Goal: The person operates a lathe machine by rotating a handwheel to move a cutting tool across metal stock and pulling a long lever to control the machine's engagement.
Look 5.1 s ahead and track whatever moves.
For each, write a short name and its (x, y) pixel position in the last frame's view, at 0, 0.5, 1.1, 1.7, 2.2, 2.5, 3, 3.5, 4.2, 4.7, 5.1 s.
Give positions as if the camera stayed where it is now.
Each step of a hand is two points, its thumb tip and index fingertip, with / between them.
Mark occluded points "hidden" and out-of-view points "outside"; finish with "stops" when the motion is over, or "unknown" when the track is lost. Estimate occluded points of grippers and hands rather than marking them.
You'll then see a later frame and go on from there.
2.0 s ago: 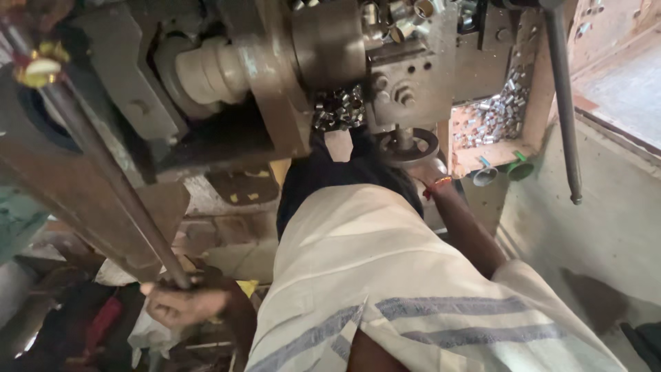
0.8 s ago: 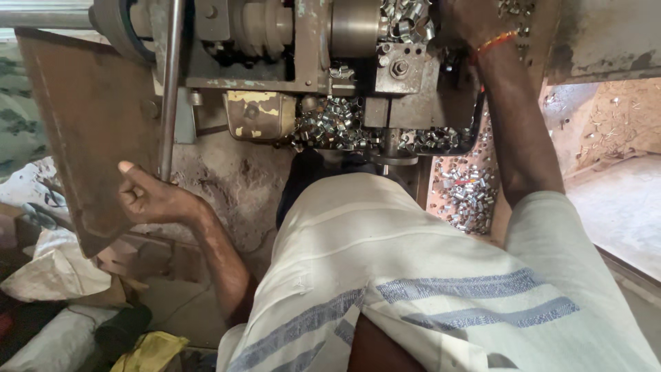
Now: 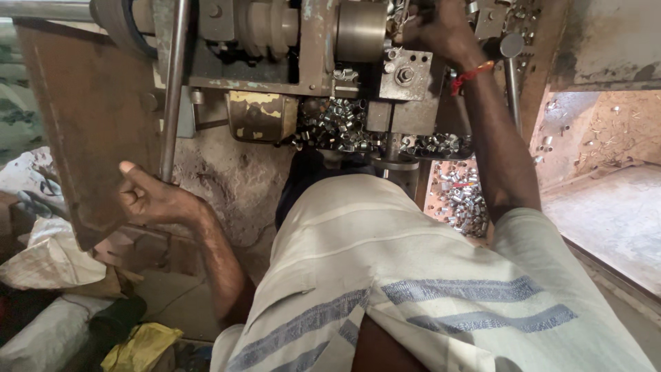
long steel lever: (175, 81) (179, 84) (178, 82) (168, 87) (154, 86) (161, 83) (177, 90) (145, 93) (140, 93) (144, 94) (147, 96)
round metal handwheel: (393, 163) (393, 163) (393, 163) (393, 163) (393, 163) (393, 163) (415, 169) stops
left hand: (126, 166)/(147, 178) (130, 166)/(150, 179) (131, 168)/(152, 178) (122, 177)/(143, 189) (68, 208)/(84, 186) (91, 215)/(76, 204) (158, 210)/(113, 213) (37, 223)/(70, 216) (35, 221)/(70, 213) (38, 219)/(71, 212) (42, 220)/(74, 210)
right hand: (404, 32)/(411, 5) (411, 24)/(398, 11) (424, 2)/(412, 8) (445, 111)/(450, 113) (413, 199)/(408, 200) (401, 194)/(400, 191) (385, 180)/(386, 170) (383, 186)/(384, 176) (382, 195)/(377, 192) (375, 195)/(377, 196) (422, 201)/(420, 206)

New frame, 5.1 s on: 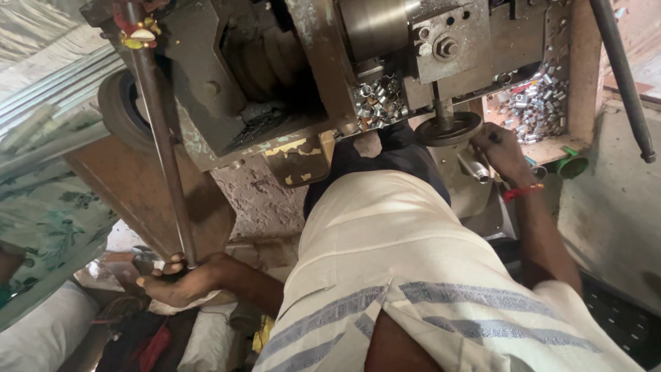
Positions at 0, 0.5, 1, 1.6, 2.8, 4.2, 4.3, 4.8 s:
left hand: (142, 290)/(160, 271) (139, 292)/(157, 275) (146, 294)/(155, 270) (144, 297)/(153, 268) (157, 286)/(154, 267) (139, 290)/(158, 278) (139, 289)/(156, 276) (146, 288)/(150, 271)
right hand: (474, 138)/(473, 143) (434, 146)/(431, 153) (478, 123)/(453, 147) (461, 128)/(448, 151) (411, 145)/(416, 148) (450, 136)/(442, 144) (418, 138)/(424, 151) (423, 143)/(422, 148)

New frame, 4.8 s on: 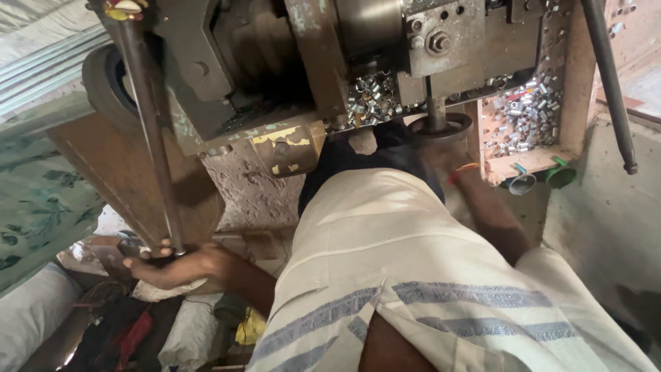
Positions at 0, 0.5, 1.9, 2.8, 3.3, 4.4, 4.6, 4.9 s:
left hand: (135, 270)/(140, 253) (128, 265)/(143, 254) (133, 269)/(126, 249) (129, 267)/(140, 252) (127, 265)/(149, 255) (147, 262)/(140, 247) (133, 262)/(143, 250) (128, 265)/(151, 255)
right hand: (421, 143)/(419, 148) (452, 143)/(445, 139) (434, 153)/(435, 161) (421, 151)/(419, 154) (490, 126)/(458, 145) (440, 134)/(441, 129) (422, 142)/(423, 134) (454, 127)/(451, 123)

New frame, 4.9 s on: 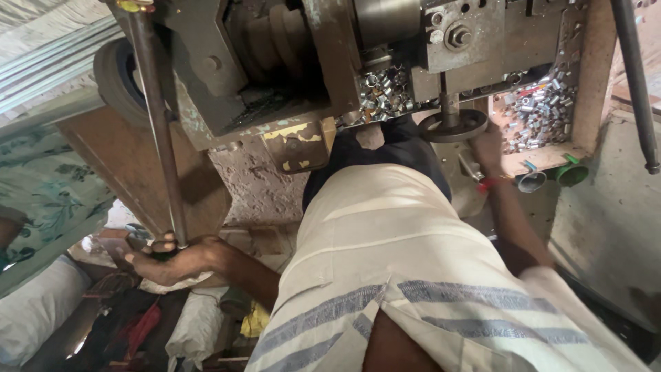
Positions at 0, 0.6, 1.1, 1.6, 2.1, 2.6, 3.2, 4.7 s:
left hand: (130, 263)/(153, 254) (130, 263)/(157, 256) (128, 261)/(152, 254) (154, 260)/(141, 248) (135, 262)/(134, 243) (130, 261)/(151, 251) stops
right hand: (459, 127)/(456, 122) (496, 120)/(468, 146) (424, 127)/(422, 130) (444, 129)/(440, 130) (464, 134)/(454, 128) (495, 123)/(462, 129) (432, 127)/(431, 132) (495, 123)/(464, 139)

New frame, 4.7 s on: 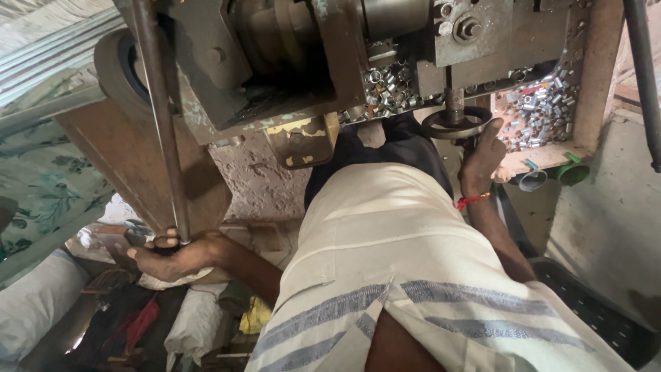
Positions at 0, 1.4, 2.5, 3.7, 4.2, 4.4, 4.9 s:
long steel lever: (163, 117) (171, 115) (160, 124) (181, 129) stops
round metal handwheel: (458, 122) (460, 124) (456, 120) (469, 110) (466, 123) stops
left hand: (134, 258)/(151, 245) (137, 256)/(138, 239) (145, 253)/(137, 249) (159, 247)/(157, 242) (162, 240)/(144, 247) (154, 255)/(152, 245) (145, 259)/(164, 250)
right hand: (498, 123)/(467, 139) (431, 144)/(431, 138) (501, 120)/(480, 143) (470, 133)/(465, 132) (481, 126)/(469, 128) (504, 122)/(473, 133) (494, 121)/(471, 141)

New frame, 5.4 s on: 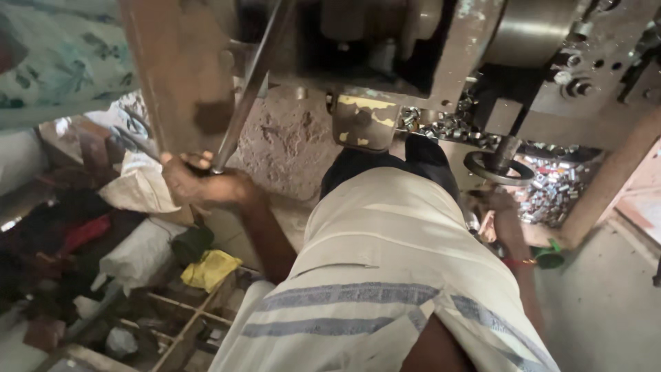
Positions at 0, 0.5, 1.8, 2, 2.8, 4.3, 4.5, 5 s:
long steel lever: (258, 72) (225, 80) (177, 76) (182, 60) (192, 62) stops
round metal handwheel: (499, 168) (491, 141) (460, 152) (460, 156) (468, 162) stops
left hand: (170, 172)/(181, 156) (154, 170)/(163, 173) (110, 214)/(135, 205) (109, 202)/(140, 199) (116, 191)/(140, 179) (118, 194)/(140, 187) (136, 196)/(130, 178) (114, 191)/(135, 183)
right hand: (480, 196)/(477, 188) (465, 147)/(457, 148) (452, 158)/(440, 161) (453, 168)/(448, 165) (468, 177)/(462, 172) (461, 180)/(451, 181) (444, 166)/(437, 162) (473, 175)/(465, 172)

